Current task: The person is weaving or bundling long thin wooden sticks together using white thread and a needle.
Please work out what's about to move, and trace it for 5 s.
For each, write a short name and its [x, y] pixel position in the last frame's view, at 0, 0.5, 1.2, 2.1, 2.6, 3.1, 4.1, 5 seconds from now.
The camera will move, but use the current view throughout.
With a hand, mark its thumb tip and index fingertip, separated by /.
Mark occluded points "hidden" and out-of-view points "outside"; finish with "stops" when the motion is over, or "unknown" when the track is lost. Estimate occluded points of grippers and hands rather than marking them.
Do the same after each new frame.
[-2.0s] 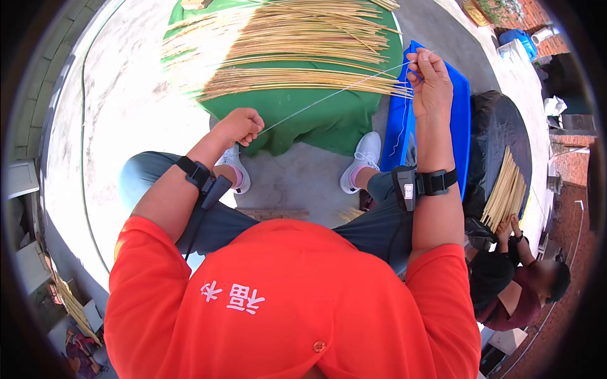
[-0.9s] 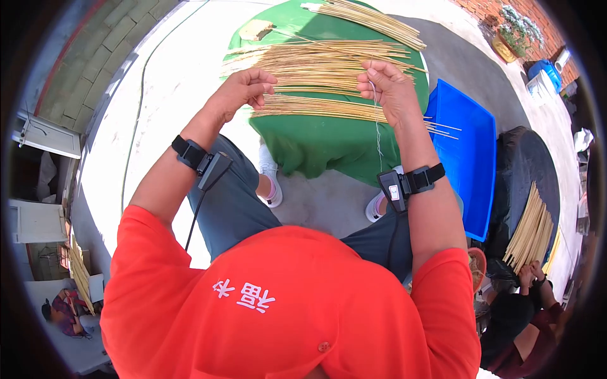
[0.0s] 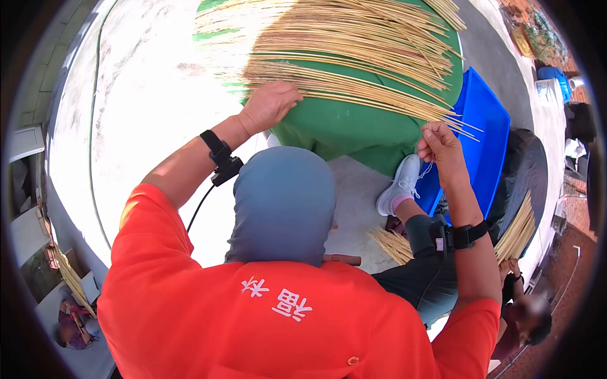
needle with white thread: [424, 133] [337, 113] [328, 106] stops
small bunch of thin sticks: hidden [346, 96] [351, 98] [348, 100] [347, 101] [347, 103] [344, 103] [337, 108]
left hand: [292, 103]/[298, 97] [310, 100]/[315, 92] [316, 94]/[319, 88] [317, 97]/[320, 90] unknown
right hand: [426, 128]/[422, 129] [336, 115]/[334, 117] [329, 112]/[327, 115] stops

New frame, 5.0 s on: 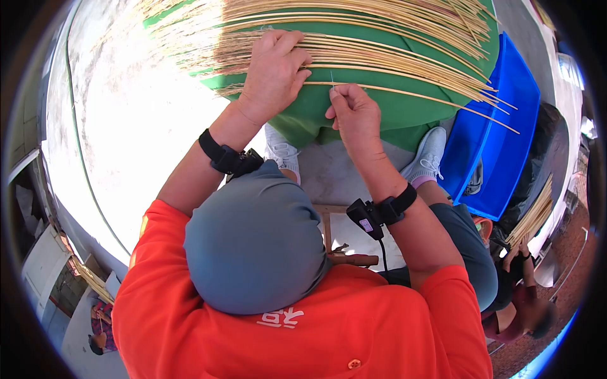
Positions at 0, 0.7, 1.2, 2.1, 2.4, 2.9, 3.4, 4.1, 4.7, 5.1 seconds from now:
left hand: [304, 66]/[307, 58] [313, 68]/[314, 62] [313, 69]/[314, 62] [317, 74]/[322, 66] [316, 75]/[321, 68] [326, 74]/[325, 67] [324, 81]/[327, 77] [328, 84]/[336, 76] [329, 88]/[331, 82] [329, 87]/[331, 84]

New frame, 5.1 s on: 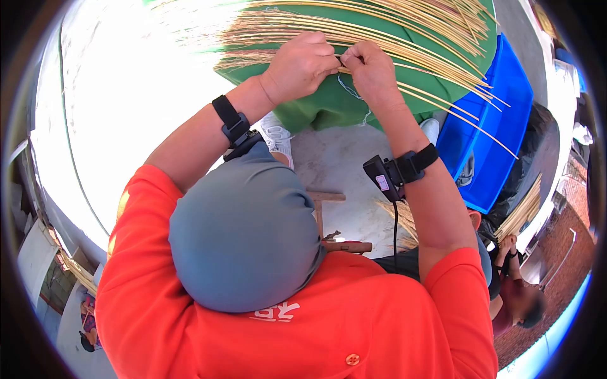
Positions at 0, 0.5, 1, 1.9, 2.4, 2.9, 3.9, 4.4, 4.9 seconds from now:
needle with white thread: [343, 68] [365, 50] [441, 50] [470, 66] [474, 65] [461, 81] [376, 71] stops
left hand: [334, 68]/[336, 65] [332, 69]/[336, 65] [334, 67]/[336, 64] [334, 69]/[335, 66] [333, 67]/[336, 65] [334, 56]/[335, 51] [320, 43]/[319, 40] [299, 41]/[299, 37] [329, 46]/[329, 44]
right hand: [343, 54]/[346, 58] [373, 29]/[368, 33] [502, 22]/[495, 23] unknown

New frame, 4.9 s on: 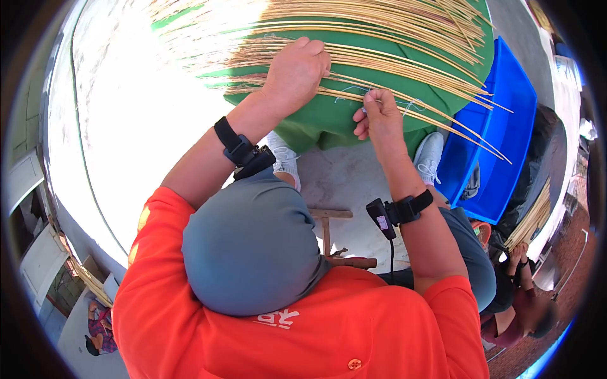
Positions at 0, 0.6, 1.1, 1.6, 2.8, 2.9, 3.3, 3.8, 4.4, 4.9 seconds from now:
needle with white thread: [369, 91] [370, 93] [370, 93] [348, 86] [356, 79] [356, 80] [361, 81] [352, 78] [348, 83] hidden
pair of thin sticks: [351, 80] [362, 82] [363, 72] [363, 61] [359, 72] [360, 73] [362, 63] [362, 59] [364, 64] [363, 64]
left hand: [322, 68]/[321, 66] [338, 77]/[342, 72] [334, 64]/[334, 59] [326, 62]/[327, 60] [335, 71]/[335, 74] [336, 73]/[335, 75] [333, 68]/[332, 71] [334, 63]/[336, 67] [340, 67]/[340, 71] [338, 67]/[340, 69]
right hand: [366, 94]/[365, 97] [367, 94]/[365, 98] [368, 95]/[366, 99] [350, 90]/[348, 92] [360, 72]/[359, 71] [359, 72]/[358, 70] [362, 78]/[360, 79] [352, 86]/[351, 88] [349, 91]/[348, 93] unknown

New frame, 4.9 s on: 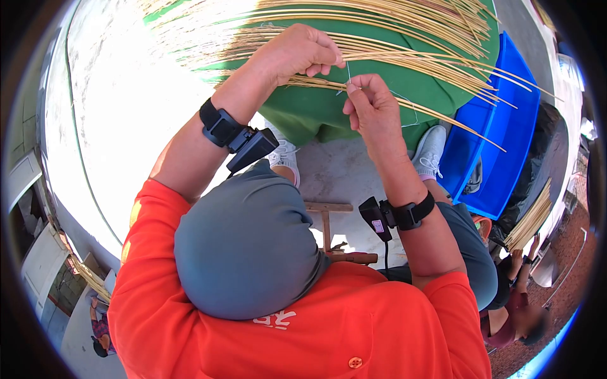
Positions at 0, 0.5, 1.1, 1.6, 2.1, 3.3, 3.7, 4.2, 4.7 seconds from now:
needle with white thread: hidden hidden [346, 72] [347, 72] [348, 74] [353, 76] [355, 60] [376, 42] [436, 54]
pair of thin sticks: [365, 56] [364, 55] [364, 54] [362, 57] [361, 60] [360, 62] [357, 62] [364, 84] [366, 71]

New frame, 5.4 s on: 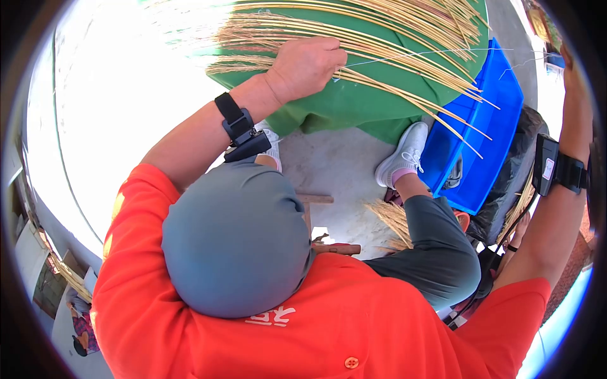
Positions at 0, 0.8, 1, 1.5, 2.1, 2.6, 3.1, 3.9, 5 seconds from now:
needle with white thread: [455, 50] [457, 31] [453, 33] [443, 19] [445, 30] [451, 32] [417, 59] [361, 68] [361, 65]
left hand: [336, 62]/[338, 62] [332, 66]/[331, 66] [333, 62]/[338, 60] [330, 77]/[337, 70] [328, 77]/[347, 61] [326, 77]/[341, 65] [318, 47]/[321, 41] [284, 74]/[291, 58] [263, 38]/[265, 28]

